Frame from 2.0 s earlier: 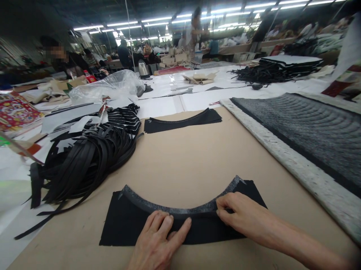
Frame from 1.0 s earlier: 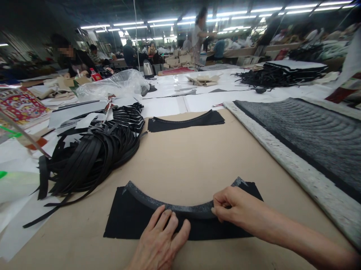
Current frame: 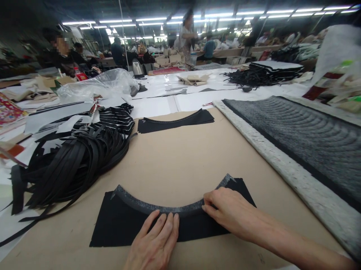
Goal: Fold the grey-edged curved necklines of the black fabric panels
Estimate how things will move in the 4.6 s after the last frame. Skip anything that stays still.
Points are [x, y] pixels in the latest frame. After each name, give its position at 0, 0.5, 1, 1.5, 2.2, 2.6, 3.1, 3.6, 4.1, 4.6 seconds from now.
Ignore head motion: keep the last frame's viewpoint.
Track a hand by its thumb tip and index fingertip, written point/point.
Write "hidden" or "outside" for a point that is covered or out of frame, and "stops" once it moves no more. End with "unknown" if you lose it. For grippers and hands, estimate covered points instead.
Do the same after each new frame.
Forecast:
left hand: [170, 236]/[180, 219] [177, 234]/[189, 216] [184, 237]/[192, 217] [195, 233]/[204, 216] [193, 231]/[204, 216] [196, 229]/[204, 213] [201, 225]/[212, 210] [202, 220]/[213, 209] [204, 218]/[218, 208] [207, 218]/[214, 205]
right hand: [208, 202]/[215, 215] [207, 201]/[214, 213] [207, 204]/[211, 209] [212, 205]/[215, 212] [211, 202]/[214, 209] [216, 203]/[220, 206] [224, 199]/[225, 202] [229, 195]/[229, 190] [230, 188]/[230, 189] [229, 190]/[231, 191]

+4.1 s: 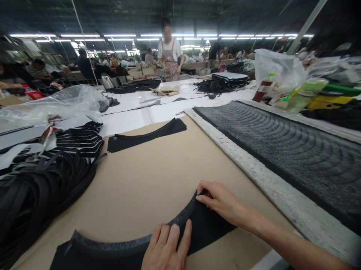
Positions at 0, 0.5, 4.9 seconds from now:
black fabric panel with grey curved neckline: [144, 251] [145, 251] [138, 267]
left hand: [177, 238]/[189, 222] [179, 238]/[185, 220] outside/[65, 262]
right hand: [199, 197]/[199, 197] [199, 199]/[201, 200] [114, 267]/outside

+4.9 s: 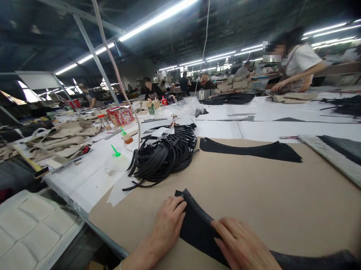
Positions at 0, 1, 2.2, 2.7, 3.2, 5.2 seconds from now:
black fabric panel with grey curved neckline: [248, 259] [206, 238] [224, 253] [232, 266] [225, 253] [280, 248]
left hand: [180, 212]/[189, 204] [178, 213]/[187, 204] [189, 220]/[193, 204] [189, 218]/[190, 201] [180, 215]/[182, 197] unknown
right hand: [224, 238]/[214, 230] [199, 198]/[194, 200] unknown

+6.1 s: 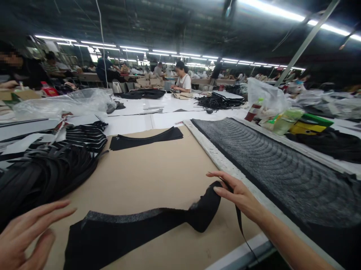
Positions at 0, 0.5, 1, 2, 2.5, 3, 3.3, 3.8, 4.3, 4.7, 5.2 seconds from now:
black fabric panel with grey curved neckline: [155, 225] [156, 234] [157, 236] [165, 223] [161, 225] [157, 224] [155, 225] [184, 214] [195, 207] stops
narrow black fabric strip: [240, 219] [249, 238] [249, 232] [243, 232] [253, 227] [252, 229] [252, 243] hidden hidden hidden hidden
right hand: [215, 187]/[208, 175] [221, 209]/[209, 192] [228, 214]/[217, 199] [217, 191]/[206, 177] [219, 173]/[219, 166] [221, 181]/[214, 181] [216, 197]/[206, 191] [220, 199]/[210, 185] stops

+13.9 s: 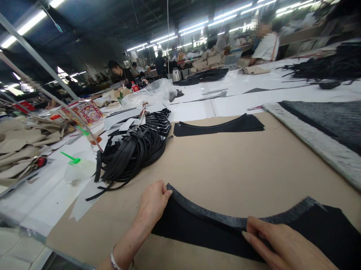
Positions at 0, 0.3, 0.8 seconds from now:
left hand: [168, 191]/[164, 195] [177, 197]/[180, 200] [179, 221]/[194, 212]
right hand: [245, 232]/[257, 252] [251, 232]/[258, 248] [253, 231]/[259, 246]

